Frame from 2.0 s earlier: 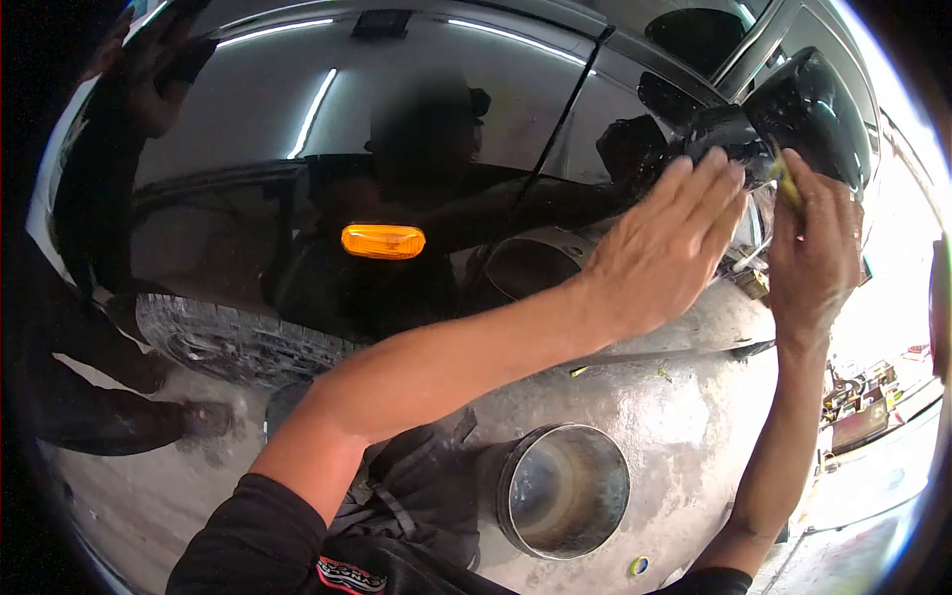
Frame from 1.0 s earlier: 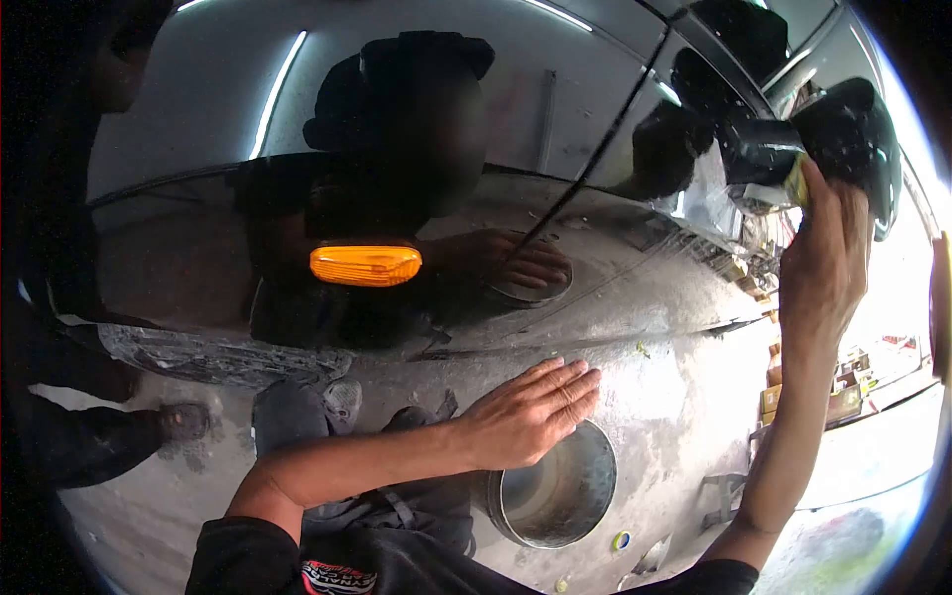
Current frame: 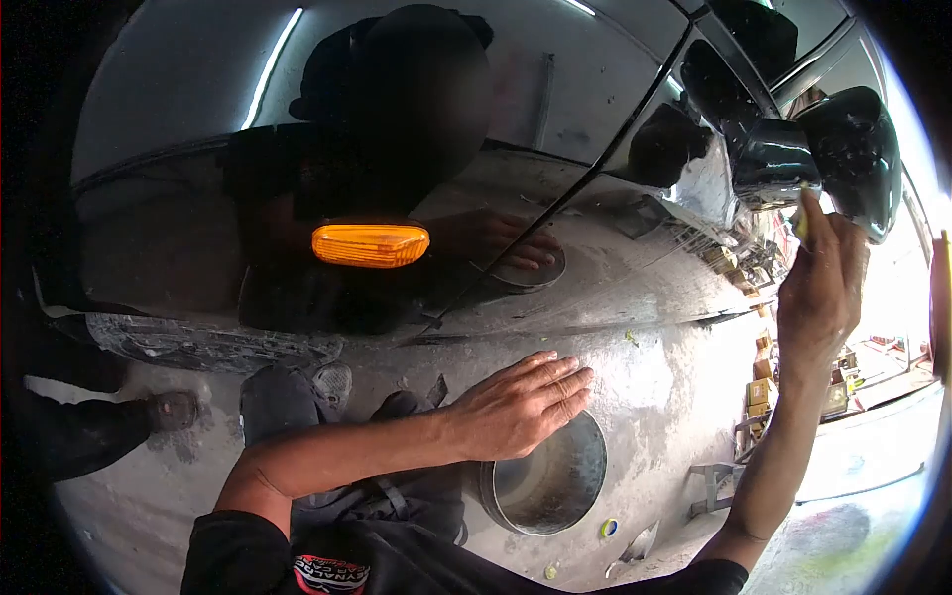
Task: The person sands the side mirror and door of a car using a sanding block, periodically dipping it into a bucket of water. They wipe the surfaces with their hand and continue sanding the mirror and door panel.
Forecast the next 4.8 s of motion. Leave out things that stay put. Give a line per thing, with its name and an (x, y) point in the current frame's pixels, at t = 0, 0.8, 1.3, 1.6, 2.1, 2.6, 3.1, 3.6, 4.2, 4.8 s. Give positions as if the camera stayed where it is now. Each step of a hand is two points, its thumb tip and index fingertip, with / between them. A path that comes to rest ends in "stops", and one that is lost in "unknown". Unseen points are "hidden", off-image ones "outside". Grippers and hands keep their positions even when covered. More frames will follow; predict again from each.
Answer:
yellow sanding block with sandpaper: (803, 220) (790, 182) (808, 198) (808, 182) (796, 190) (751, 173) (783, 185) (825, 236) (825, 196) (837, 197)
left hand: (559, 415)/(587, 392) (560, 407)/(584, 387) (555, 407)/(578, 389) (554, 405)/(577, 386) (548, 405)/(575, 383) (551, 405)/(576, 382) (545, 401)/(569, 380) (551, 404)/(574, 386) stops
right hand: (807, 245)/(805, 191) (804, 208)/(793, 150) (817, 214)/(809, 167) (825, 206)/(806, 149) (815, 212)/(802, 161) (779, 198)/(751, 144) (797, 206)/(772, 152) (796, 210)/(803, 211) (803, 158)/(819, 182) (832, 186)/(840, 169)

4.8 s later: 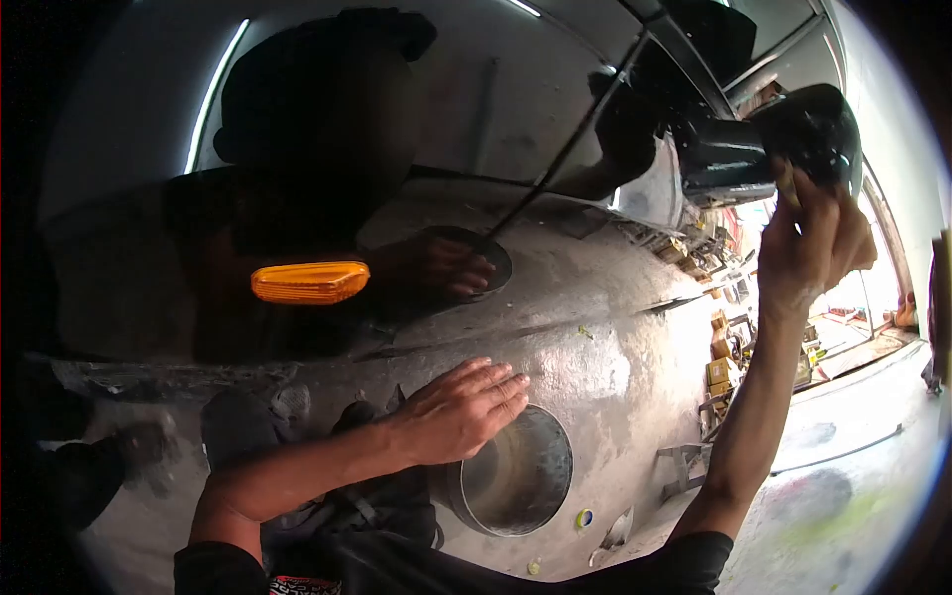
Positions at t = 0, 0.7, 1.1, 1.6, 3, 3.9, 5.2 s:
yellow sanding block with sandpaper: (788, 193) (805, 170) (826, 164) (845, 189) (867, 227) (852, 215) (559, 439)
left hand: (505, 417)/(523, 397) (506, 418)/(520, 400) (499, 419)/(516, 401) (500, 433)/(518, 419) (487, 432)/(503, 417) (755, 385)/(798, 375) (742, 217)/(796, 198)
right hand: (783, 182)/(791, 166) (794, 162)/(821, 174) (810, 145)/(828, 157) (832, 173)/(847, 189) (845, 195)/(856, 204) (849, 203)/(863, 214) (558, 427)/(559, 438)

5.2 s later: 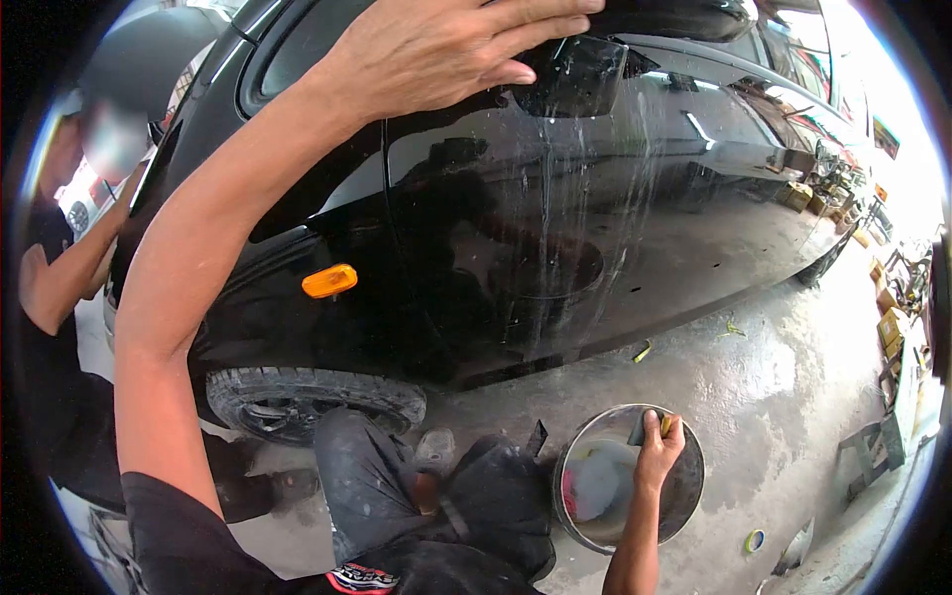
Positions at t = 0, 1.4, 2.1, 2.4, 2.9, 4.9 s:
yellow sanding block with sandpaper: (654, 427) (634, 394) (597, 70) (621, 55) (645, 73) hidden
left hand: (525, 85)/(572, 20) (649, 444)/(645, 353) (619, 89)/(635, 69) (624, 50)/(635, 48) (639, 62)/(641, 58) (763, 64)/(752, 50)
right hand: (650, 413)/(655, 425) (613, 381)/(637, 365) (612, 414)/(613, 403) (631, 412)/(633, 399) (631, 411)/(632, 398) (640, 412)/(643, 395)

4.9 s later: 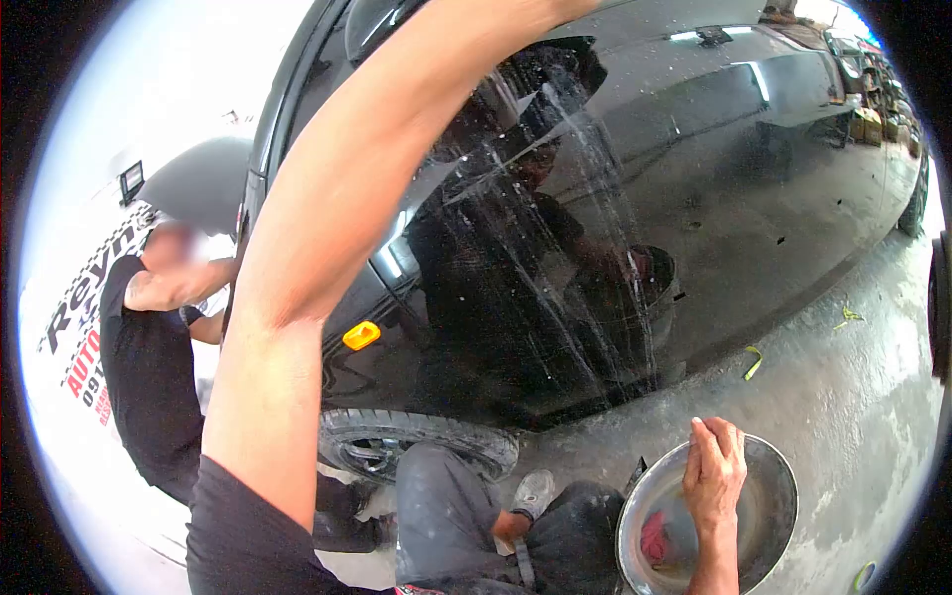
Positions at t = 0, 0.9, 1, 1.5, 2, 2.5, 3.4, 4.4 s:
yellow sanding block with sandpaper: hidden (460, 114) (452, 125) (466, 104) (482, 101) (473, 118) (458, 147) (459, 154)
left hand: outside (432, 119)/(459, 90) (426, 134)/(450, 104) (451, 107)/(449, 77) (462, 100)/(462, 78) (430, 101)/(433, 93) (454, 143)/(449, 144) (459, 148)/(454, 149)

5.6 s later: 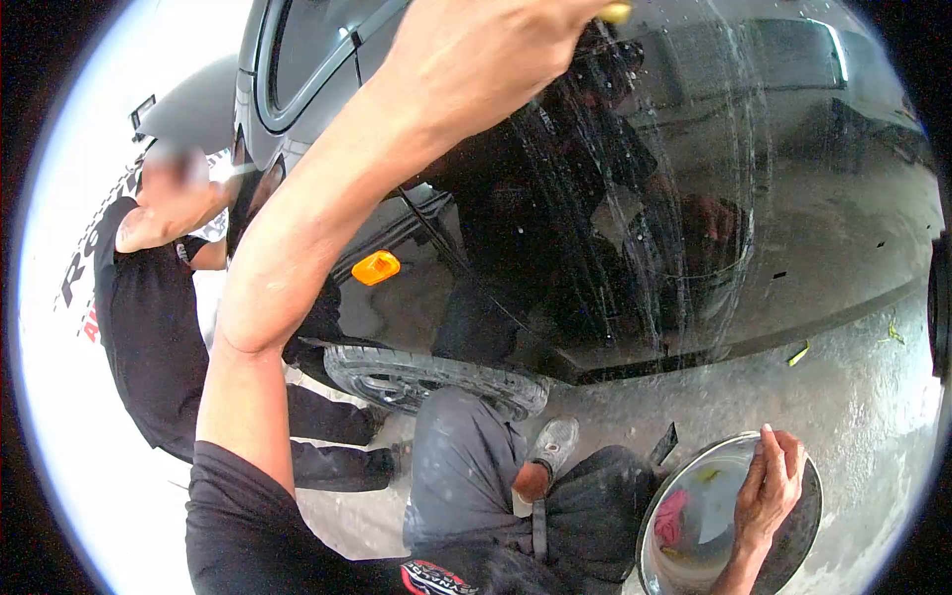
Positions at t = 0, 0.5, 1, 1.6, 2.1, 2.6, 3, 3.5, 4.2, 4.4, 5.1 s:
yellow sanding block with sandpaper: (613, 12) (639, 10) (542, 9) (541, 12) outside (503, 2) (514, 26) hidden hidden hidden hidden
left hand: (588, 2)/outside outside (546, 10)/outside (525, 3)/(526, 6) outside outside (534, 4)/(538, 7) outside outside outside outside

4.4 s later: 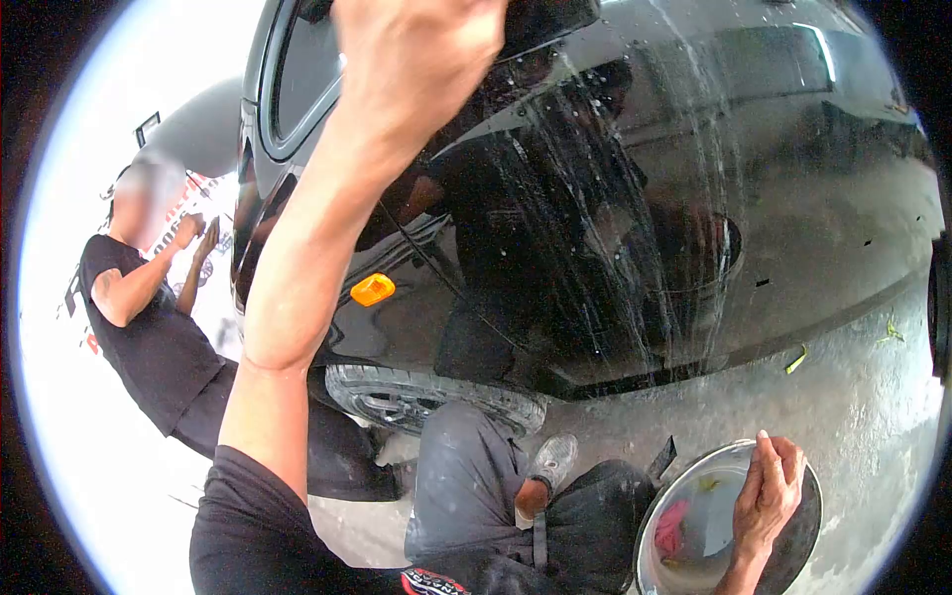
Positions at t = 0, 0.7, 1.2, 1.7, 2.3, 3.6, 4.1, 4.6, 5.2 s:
yellow sanding block with sandpaper: hidden hidden (549, 10) hidden hidden (583, 15) (579, 39) hidden hidden
left hand: outside outside outside outside outside (555, 3)/(563, 3) (568, 23)/(572, 26) (577, 0)/outside outside

